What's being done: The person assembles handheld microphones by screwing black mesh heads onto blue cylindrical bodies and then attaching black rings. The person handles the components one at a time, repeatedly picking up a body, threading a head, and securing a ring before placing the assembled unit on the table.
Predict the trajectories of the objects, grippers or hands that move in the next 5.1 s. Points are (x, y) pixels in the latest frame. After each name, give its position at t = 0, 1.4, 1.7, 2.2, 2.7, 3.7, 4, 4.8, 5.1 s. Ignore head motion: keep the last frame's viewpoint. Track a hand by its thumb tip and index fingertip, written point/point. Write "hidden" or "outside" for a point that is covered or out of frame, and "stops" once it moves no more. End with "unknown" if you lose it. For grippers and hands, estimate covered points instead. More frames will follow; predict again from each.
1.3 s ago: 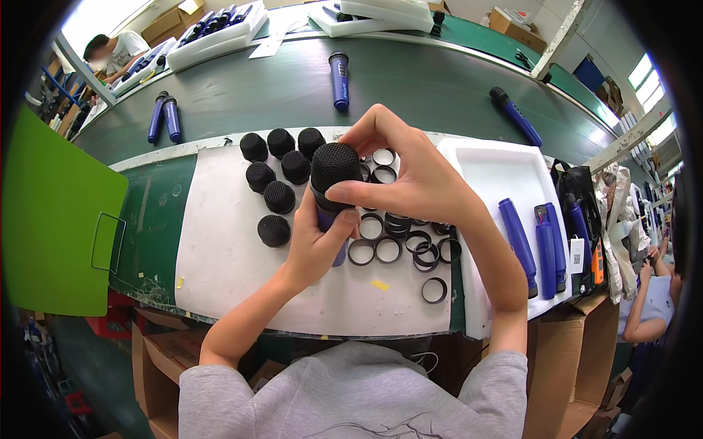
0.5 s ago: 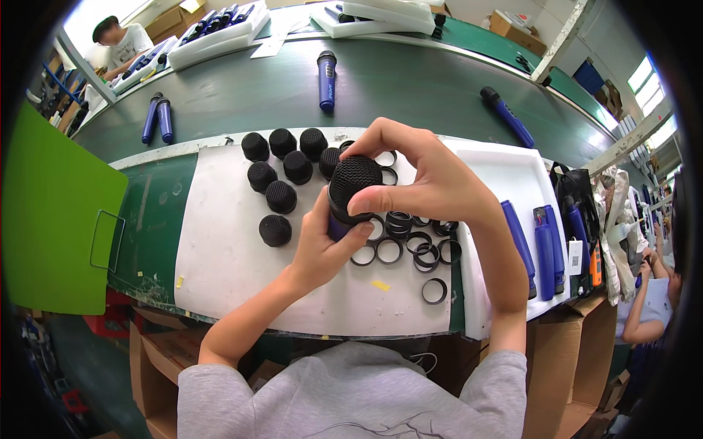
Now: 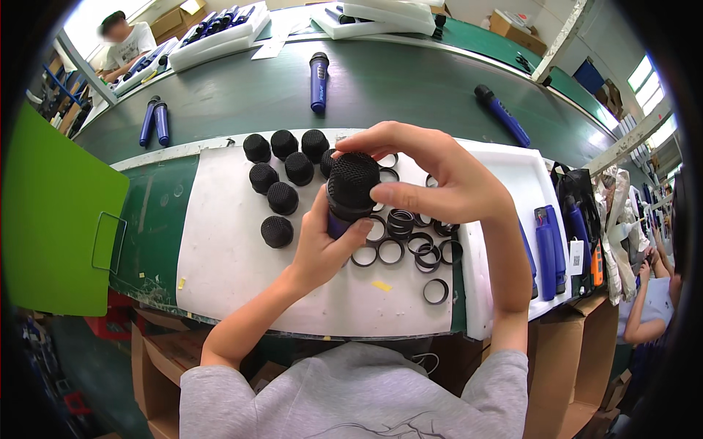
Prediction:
blue microphone with black mesh head: (347, 209) (351, 212) (352, 212) (353, 211) (352, 215) (354, 215) (352, 219) (360, 223) (349, 216)
left hand: (364, 219)/(358, 195) (372, 225)/(361, 197) (373, 225)/(361, 198) (373, 226)/(363, 196) (369, 222)/(365, 196) (378, 226)/(362, 192) (377, 228)/(364, 199) (382, 230)/(368, 205) (377, 225)/(367, 208)
right hand: (371, 199)/(348, 142) (363, 209)/(350, 153) (370, 213)/(357, 156) (363, 216)/(356, 164) (360, 211)/(344, 169) (369, 197)/(383, 167) (360, 203)/(383, 168) (369, 196)/(383, 169) (374, 203)/(375, 163)

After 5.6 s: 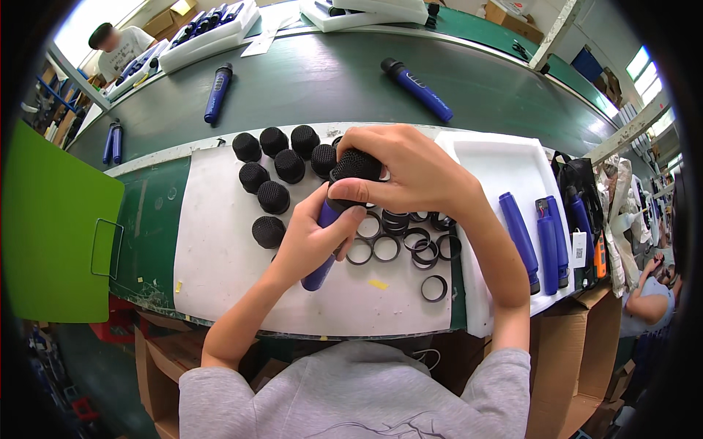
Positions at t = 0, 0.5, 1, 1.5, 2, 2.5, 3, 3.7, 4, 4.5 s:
left hand: (363, 216)/(360, 207) (369, 217)/(356, 204) (366, 220)/(363, 213) (362, 219)/(359, 218) (364, 221)/(356, 229) (365, 220)/(358, 229) (364, 218)/(358, 227) stops
right hand: (333, 185)/(349, 155) (326, 176)/(353, 172) (333, 179)/(356, 176) (325, 183)/(348, 173) (327, 194)/(344, 177) (331, 193)/(342, 178) (334, 182)/(351, 177) (333, 182)/(350, 177) (335, 180)/(353, 177) (336, 171)/(356, 178)

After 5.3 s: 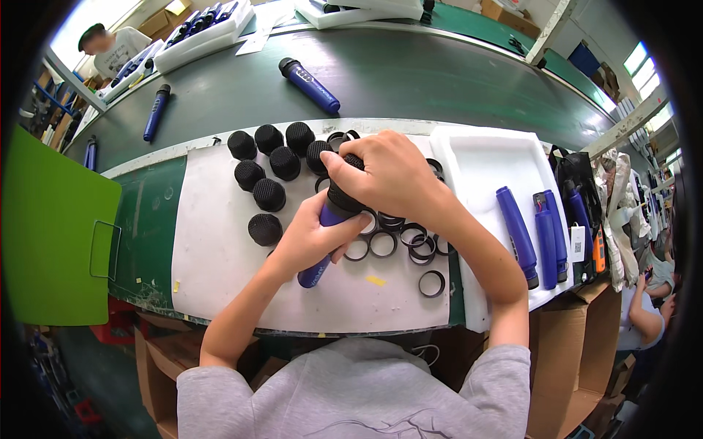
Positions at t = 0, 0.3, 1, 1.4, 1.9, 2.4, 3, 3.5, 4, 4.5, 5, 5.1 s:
left hand: (366, 219)/(356, 222) (358, 225)/(358, 234) (360, 221)/(349, 222) (356, 221)/(347, 227) (361, 213)/(352, 223) (362, 217)/(354, 222) (357, 217)/(347, 224) (353, 221)/(341, 230) (354, 219)/(345, 225) stops
right hand: (324, 167)/(348, 176) (320, 171)/(339, 178) (318, 166)/(340, 175) (314, 170)/(334, 175) (322, 161)/(349, 176) (321, 163)/(351, 174) (317, 169)/(344, 174) (313, 177)/(340, 182) (312, 179)/(338, 178) (313, 175)/(343, 178) (318, 172)/(355, 176) (315, 167)/(347, 166)

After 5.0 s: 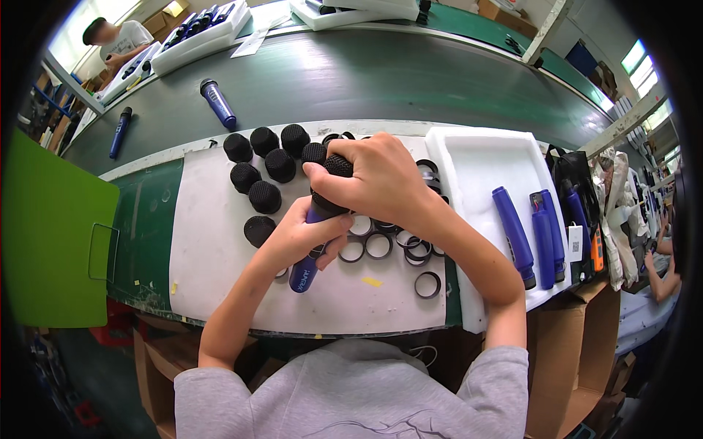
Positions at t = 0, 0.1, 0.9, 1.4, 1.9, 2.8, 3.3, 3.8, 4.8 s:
blue microphone with black mesh head: (319, 221) (320, 218) (323, 105) (435, 76) (440, 88) (395, 96) stops
blue microphone body: (514, 236) (514, 236) (514, 236) (514, 236) (514, 236) (514, 236) (518, 240) (500, 201) (355, 233)
left hand: (352, 218)/(342, 230) (351, 213)/(342, 225) (290, 168)/(343, 157) (313, 182)/(356, 194) (324, 191)/(357, 207) (346, 208)/(364, 223) (342, 201)/(358, 218) (337, 190)/(351, 214) (364, 227)/(373, 217)
right hand: (313, 174)/(350, 177) (310, 169)/(343, 167) (351, 136)/(362, 114) (435, 96)/(451, 85) (438, 105)/(445, 96) (476, 138)/(499, 151) (486, 182)/(494, 170) (485, 187)/(501, 157) (409, 207)/(406, 186)

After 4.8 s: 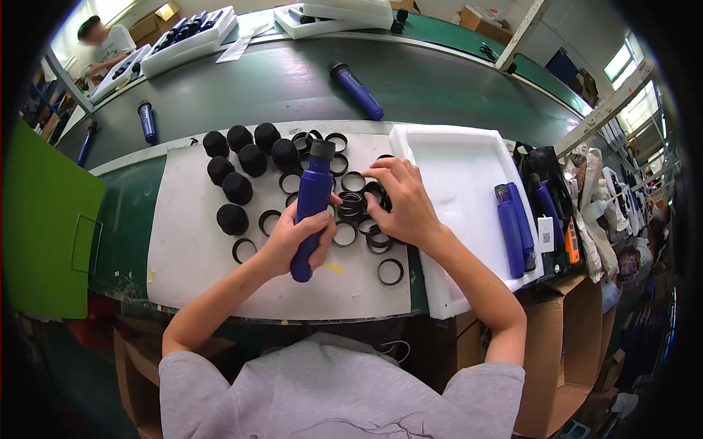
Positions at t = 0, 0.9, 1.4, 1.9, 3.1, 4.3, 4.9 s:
blue microphone body: (312, 211) (300, 257) (299, 262) hidden (302, 265) (304, 275) (301, 276)
black ring: (376, 195) (354, 167) (332, 224) (334, 226) (349, 219) (372, 197) hidden
left hand: (325, 212)/(335, 206) (312, 232)/(326, 264) (314, 240)/(339, 260) unknown
right hand: (371, 197)/(368, 177) (357, 186)/(361, 179) (344, 236)/(341, 210) (342, 238)/(332, 212) (343, 244)/(338, 205) (358, 209)/(357, 181) (311, 215)/(298, 192)

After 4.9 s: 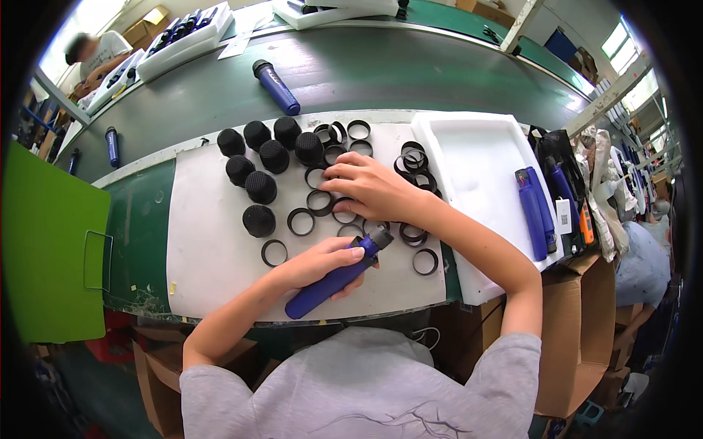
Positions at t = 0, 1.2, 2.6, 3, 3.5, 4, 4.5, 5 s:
black mesh microphone head: (309, 148) (375, 188) (364, 223) (366, 226) (366, 228) (367, 231) stops
left hand: (365, 249)/(373, 266) (361, 242)/(370, 258) (362, 241)/(361, 254) (363, 242)/(363, 255) (363, 246)/(363, 258) (367, 249)/(362, 258) stops
right hand: (337, 209)/(323, 187) (387, 202)/(380, 163) (379, 227)/(376, 205) (380, 226)/(380, 209) (382, 227)/(373, 210) (378, 226)/(372, 209) (375, 228)/(374, 221) (378, 242)/(365, 219)

